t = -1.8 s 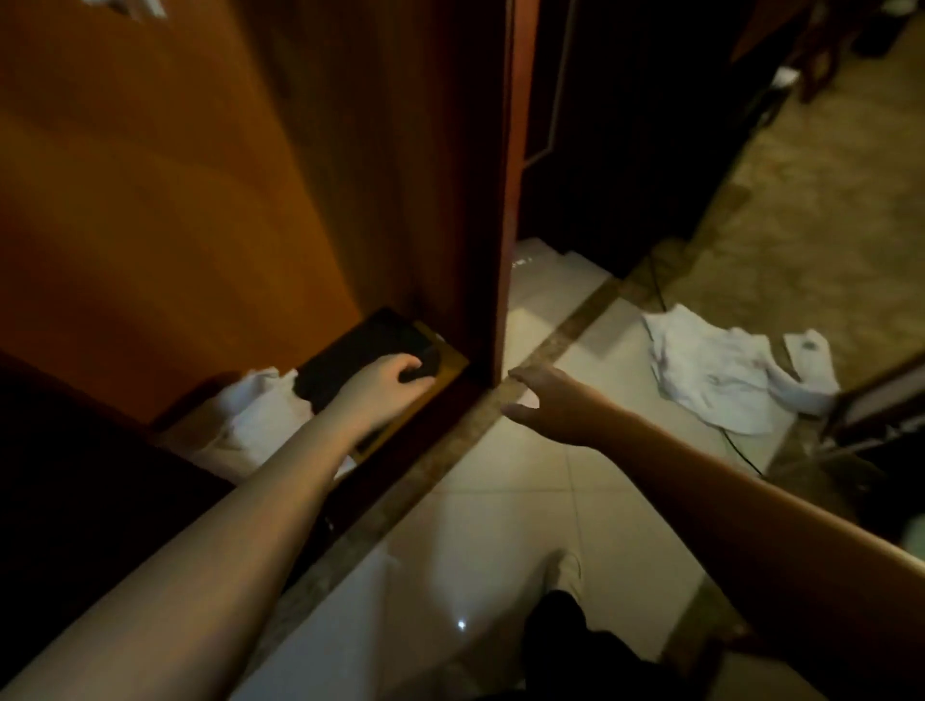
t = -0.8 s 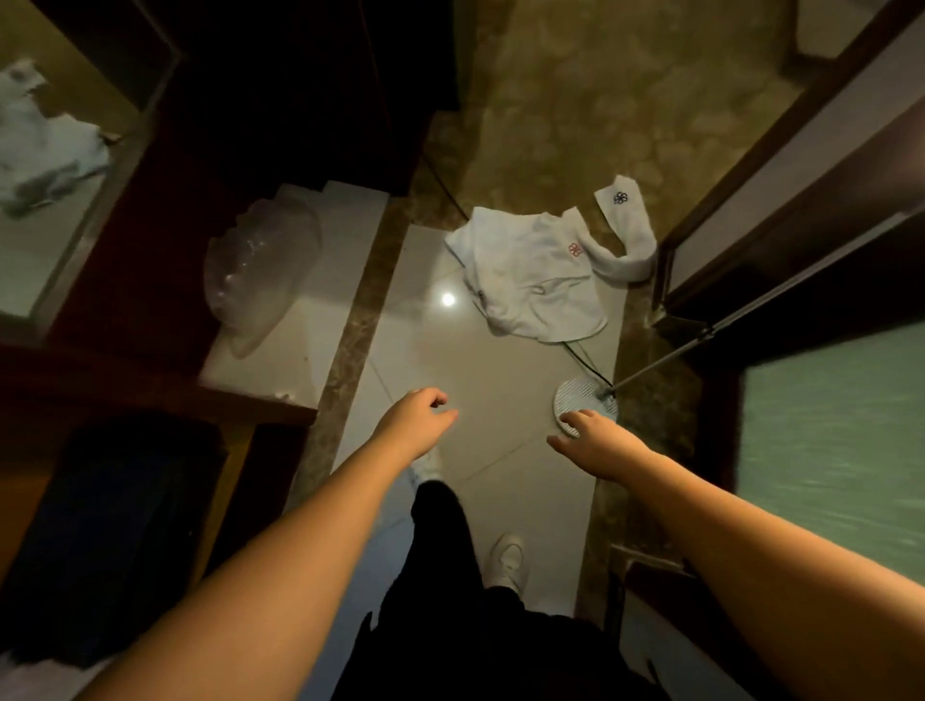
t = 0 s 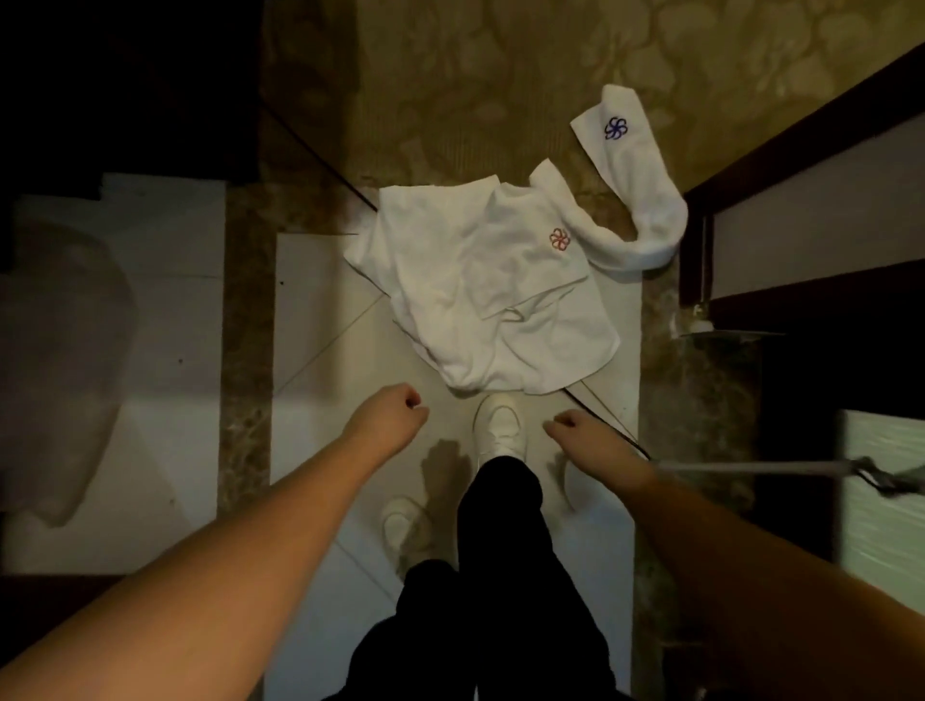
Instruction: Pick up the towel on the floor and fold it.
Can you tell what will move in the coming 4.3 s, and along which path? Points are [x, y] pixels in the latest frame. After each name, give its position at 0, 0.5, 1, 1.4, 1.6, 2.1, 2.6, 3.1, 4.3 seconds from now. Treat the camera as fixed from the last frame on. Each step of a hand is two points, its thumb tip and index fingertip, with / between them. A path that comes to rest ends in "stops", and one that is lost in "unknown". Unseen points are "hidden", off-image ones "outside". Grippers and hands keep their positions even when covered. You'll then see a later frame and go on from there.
white towel with red flower: [532, 267] [525, 256] [526, 256] [546, 271] [535, 310] [578, 418] hidden hidden hidden
left hand: [425, 405]/[417, 403] [489, 306]/[474, 308] [499, 291]/[499, 290] [506, 268]/[516, 281] [527, 273]/[513, 229] unknown
right hand: [542, 422]/[552, 423] [521, 283]/[522, 297] [513, 322]/[520, 289] [546, 279]/[533, 280] [578, 222]/[569, 249] unknown

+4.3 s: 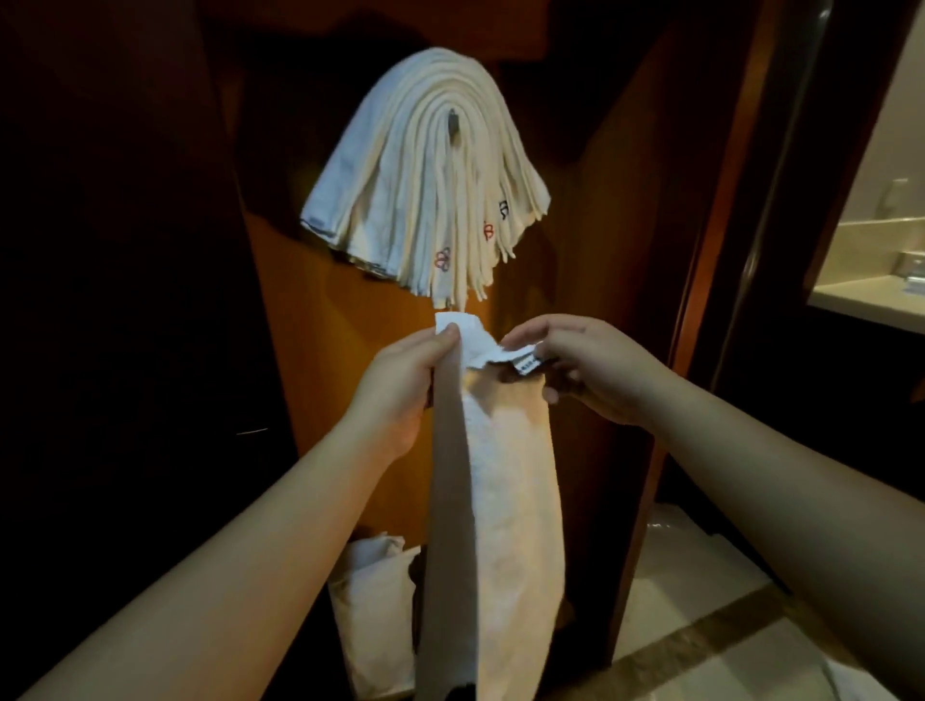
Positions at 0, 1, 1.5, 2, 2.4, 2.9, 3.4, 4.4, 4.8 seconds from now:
white towel with red flower: [494, 506] [524, 528] [465, 541] [431, 541] [427, 529] [475, 558] [519, 562] [518, 622] [500, 625]
left hand: [456, 327]/[469, 336] [500, 336]/[516, 330] [442, 339]/[461, 340] [390, 343]/[407, 343] [344, 366]/[361, 366] [383, 392]/[398, 393] [411, 421]/[428, 417] [422, 481]/[447, 481] [391, 493]/[415, 489]
right hand: [529, 351]/[499, 348] [515, 320]/[517, 342] [537, 400]/[530, 401] [525, 483]/[516, 472] [534, 424]/[536, 424] [555, 390]/[561, 384] [610, 406]/[598, 394] [594, 506]/[556, 509] [583, 468]/[553, 478]

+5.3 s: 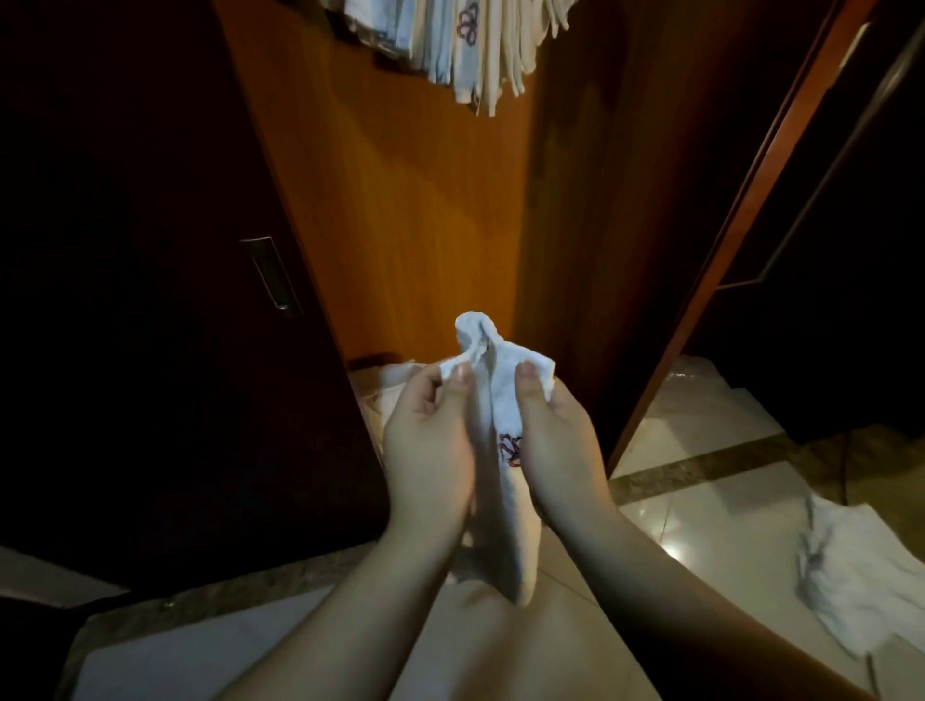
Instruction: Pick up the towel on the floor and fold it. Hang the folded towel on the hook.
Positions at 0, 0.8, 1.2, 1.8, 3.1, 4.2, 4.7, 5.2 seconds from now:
white towel with red flower: [496, 455] hidden hidden [645, 465] [673, 358] [669, 232] outside outside
left hand: [458, 365]/[481, 361] [475, 370]/[515, 353] [464, 353]/[534, 367] [538, 245]/[520, 196] [529, 139]/[491, 159] [533, 296]/[521, 274] unknown
right hand: [524, 363]/[495, 379] [520, 364]/[474, 358] [550, 313]/[497, 329] [547, 295]/[523, 276] [583, 370]/[531, 348] [694, 13]/[631, 42] outside outside

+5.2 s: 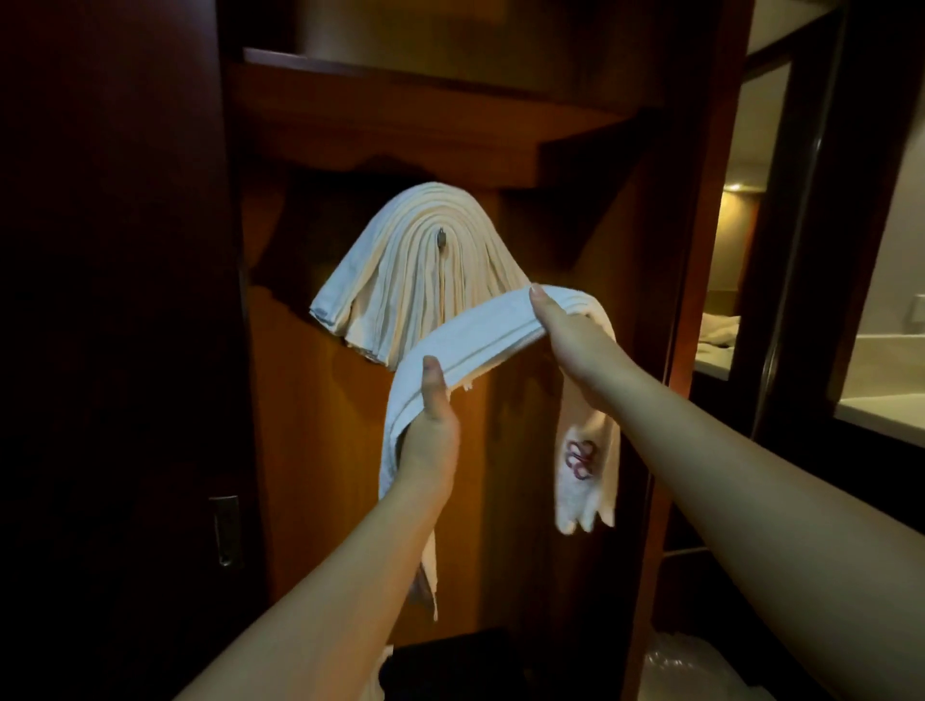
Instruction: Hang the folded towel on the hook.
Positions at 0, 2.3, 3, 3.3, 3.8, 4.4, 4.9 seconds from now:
white towel with red flower: [484, 340] hidden hidden [427, 194] [418, 201] hidden hidden

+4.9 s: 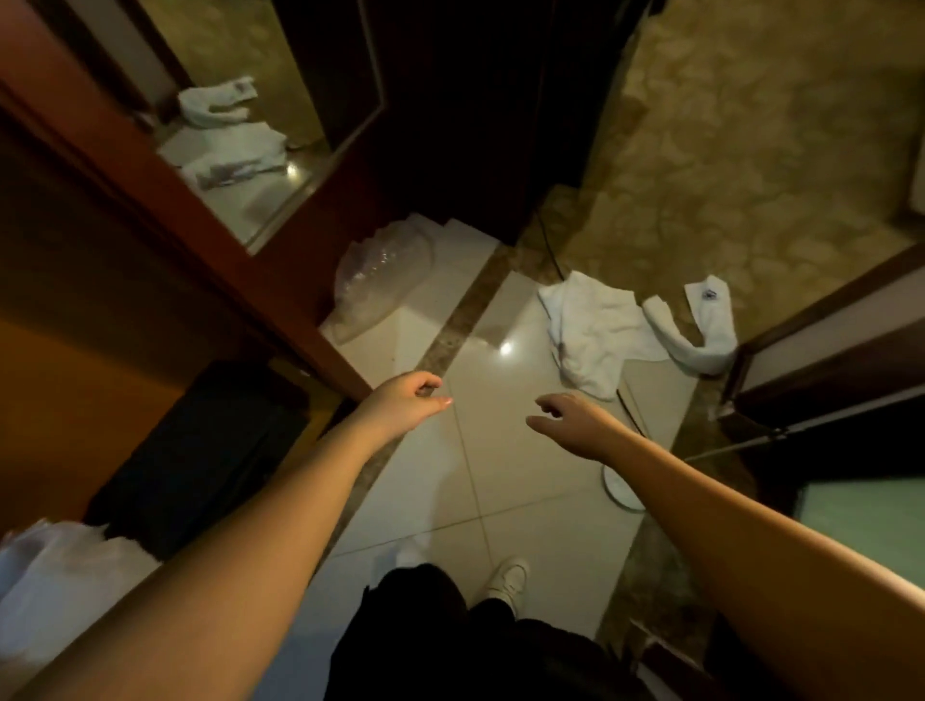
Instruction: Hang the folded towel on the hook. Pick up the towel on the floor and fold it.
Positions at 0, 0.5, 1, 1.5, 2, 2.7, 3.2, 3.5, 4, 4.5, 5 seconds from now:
white towel with pale red flower: [593, 332] [593, 332] [593, 332] [591, 320] [596, 309] [594, 271] [577, 215] [537, 216] [430, 321] [151, 554] outside
left hand: [452, 398]/[442, 383] [551, 314]/[544, 316] [577, 332]/[570, 335] [579, 364]/[566, 365] [579, 341]/[582, 341] [556, 268]/[554, 271] [564, 187]/[566, 189] [545, 186]/[542, 195] [361, 135]/[375, 180] outside outside
right hand: [526, 419]/[537, 403] [614, 369]/[625, 379] [616, 366]/[617, 377] [604, 378]/[615, 387] [596, 360]/[595, 379] [625, 254]/[619, 262] [608, 160]/[597, 165] [575, 139]/[557, 145] [411, 251]/[412, 246] outside unknown

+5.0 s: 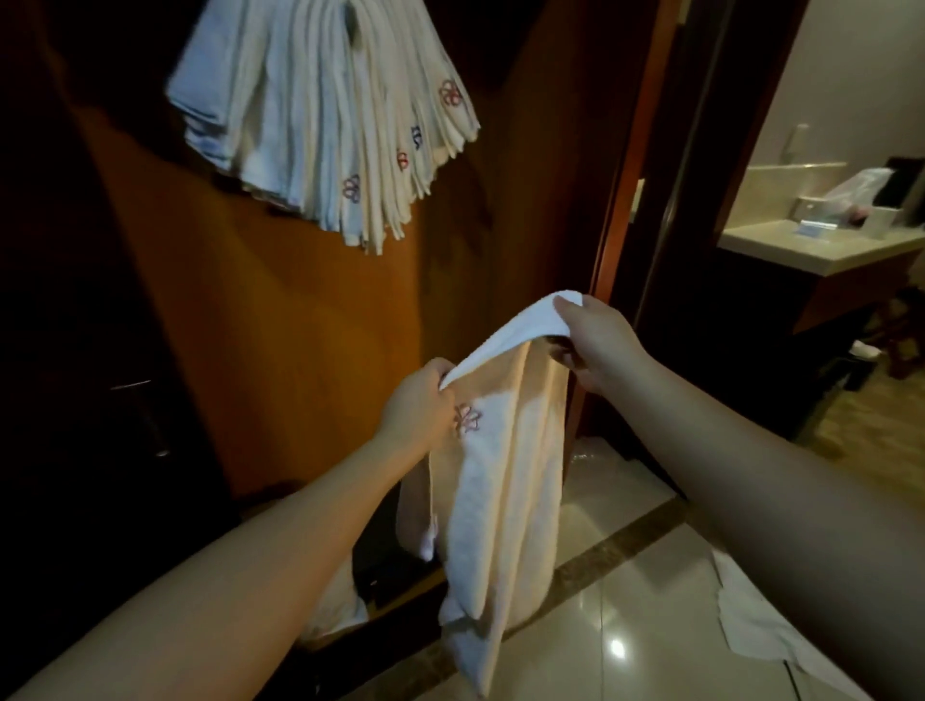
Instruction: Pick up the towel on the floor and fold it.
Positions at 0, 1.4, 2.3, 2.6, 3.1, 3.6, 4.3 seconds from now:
white towel with pale red flower: [499, 484] [454, 441] [402, 558] [397, 567] [414, 561] [424, 572] [441, 529]
left hand: [453, 383]/[465, 374] [274, 350]/[277, 348] [374, 424]/[385, 433] [392, 427]/[407, 436] [396, 423]/[426, 425] [412, 434]/[429, 445] [333, 423]/[325, 418]
right hand: [560, 300]/[554, 302] [578, 255]/[572, 271] [436, 415]/[415, 430] [405, 422]/[382, 422] [408, 446]/[412, 390] [431, 447]/[407, 426] [486, 396]/[474, 390]

